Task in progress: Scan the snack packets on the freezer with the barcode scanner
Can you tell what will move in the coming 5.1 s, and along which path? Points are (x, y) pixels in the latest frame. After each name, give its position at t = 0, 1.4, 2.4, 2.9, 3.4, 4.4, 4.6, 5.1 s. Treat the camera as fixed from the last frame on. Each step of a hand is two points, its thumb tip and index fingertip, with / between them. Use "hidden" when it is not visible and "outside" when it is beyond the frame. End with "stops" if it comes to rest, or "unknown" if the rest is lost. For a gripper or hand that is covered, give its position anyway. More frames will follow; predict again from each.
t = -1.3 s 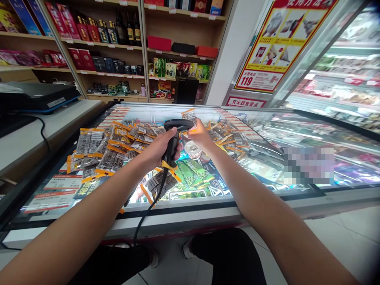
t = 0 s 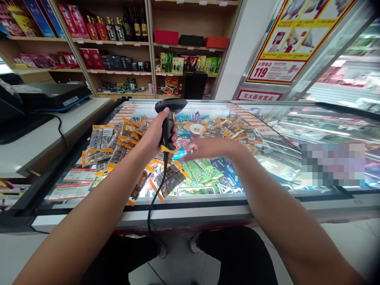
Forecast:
black and yellow barcode scanner: (168, 123) (176, 131) (173, 131) (165, 122) (164, 121) (167, 125) stops
orange-edged snack packet: (171, 179) (211, 133) (199, 122) (209, 130) hidden hidden hidden hidden
orange-edged snack packet: hidden hidden hidden hidden (176, 131) (188, 118) stops
left hand: (170, 103)/(174, 120) (184, 118)/(180, 132) (176, 115)/(178, 128) (169, 106)/(172, 121) (166, 103)/(169, 118) (168, 109)/(172, 122) stops

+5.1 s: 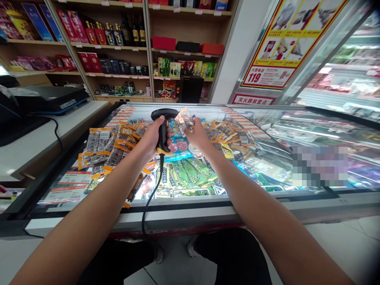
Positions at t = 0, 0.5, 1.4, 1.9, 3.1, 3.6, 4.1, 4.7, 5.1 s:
black and yellow barcode scanner: (163, 128) (167, 131) (161, 126) (150, 116) (182, 147) (185, 151) (168, 126) (159, 123) (160, 125)
orange-edged snack packet: (185, 120) (185, 121) (199, 122) hidden hidden hidden hidden hidden hidden
left hand: (165, 113)/(167, 126) (170, 117)/(170, 129) (161, 111)/(165, 124) (146, 96)/(152, 113) (190, 132)/(191, 147) (194, 138)/(195, 152) (171, 107)/(176, 125) (159, 104)/(164, 119) (161, 107)/(165, 122)
right hand: (183, 128)/(188, 121) (183, 128)/(188, 120) (199, 128)/(206, 119) (172, 135)/(171, 126) (208, 108)/(200, 118) (201, 117)/(199, 124) (210, 122)/(209, 122) (175, 135)/(179, 132) (184, 133)/(188, 128)

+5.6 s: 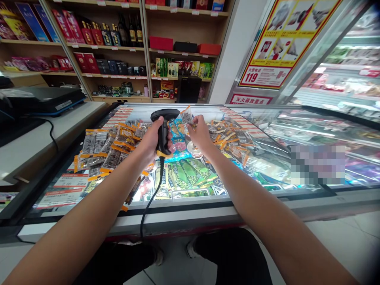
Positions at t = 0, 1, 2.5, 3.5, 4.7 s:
black and yellow barcode scanner: (163, 130) (147, 118) (174, 138) (144, 117) (143, 113)
left hand: (162, 115)/(168, 128) (144, 99)/(151, 115) (180, 122)/(183, 137) (144, 98)/(150, 114) (143, 93)/(150, 109)
right hand: (189, 125)/(194, 123) (163, 146)/(157, 135) unknown

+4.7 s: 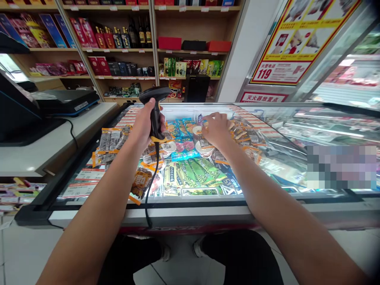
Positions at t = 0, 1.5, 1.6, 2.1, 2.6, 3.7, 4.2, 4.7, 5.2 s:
black and yellow barcode scanner: (155, 112) (186, 138) (187, 138) (186, 137) (151, 112) (185, 139) (179, 131) (156, 118) (159, 118)
orange-edged snack packet: hidden hidden hidden hidden (173, 147) (217, 113) (201, 130) hidden hidden
orange-edged snack packet: hidden hidden hidden hidden hidden hidden hidden (170, 145) (188, 129)
left hand: (156, 94)/(162, 108) (193, 123)/(191, 139) (194, 124)/(192, 140) (195, 122)/(192, 137) (150, 92)/(157, 106) (195, 123)/(190, 144) (185, 116)/(186, 131) (159, 100)/(161, 114) (161, 100)/(165, 115)
right hand: (202, 129)/(201, 123) (217, 105)/(216, 115) (217, 106)/(216, 115) (212, 113)/(216, 116) (194, 128)/(192, 128) (222, 114)/(215, 108) (201, 126)/(195, 116) (167, 151)/(166, 139) (188, 128)/(185, 129)

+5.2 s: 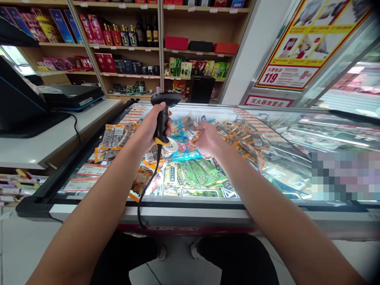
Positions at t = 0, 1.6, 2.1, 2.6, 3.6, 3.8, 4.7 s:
black and yellow barcode scanner: (163, 116) (150, 106) (150, 109) (159, 114) (189, 139) (184, 135) (159, 114)
left hand: (166, 98)/(169, 113) (147, 87)/(158, 102) (147, 89)/(154, 104) (159, 94)/(162, 109) (199, 130)/(193, 146) (194, 122)/(189, 135) (162, 96)/(165, 111)
right hand: (191, 129)/(188, 129) (202, 142)/(196, 136) (172, 129)/(169, 122) (173, 140)/(175, 130) (212, 108)/(210, 113) (209, 118)/(208, 118) (173, 142)/(180, 143)

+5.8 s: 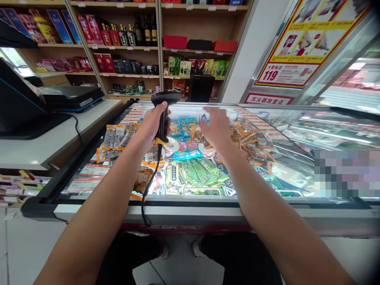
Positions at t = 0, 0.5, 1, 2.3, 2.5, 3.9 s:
black and yellow barcode scanner: (163, 116) (161, 113) (174, 124) (148, 106) (150, 107) (167, 125)
orange-edged snack packet: hidden (170, 147) (197, 123) hidden hidden hidden
orange-edged snack packet: hidden hidden hidden (153, 158) (153, 156) (194, 137)
left hand: (169, 98)/(169, 113) (162, 95)/(165, 110) (182, 112)/(178, 124) (147, 86)/(155, 102) (146, 86)/(156, 102) (175, 114)/(172, 125)
right hand: (199, 123)/(200, 114) (163, 156)/(168, 140) (200, 119)/(205, 111) (152, 157)/(150, 143) (155, 154)/(155, 140) (188, 137)/(193, 126)

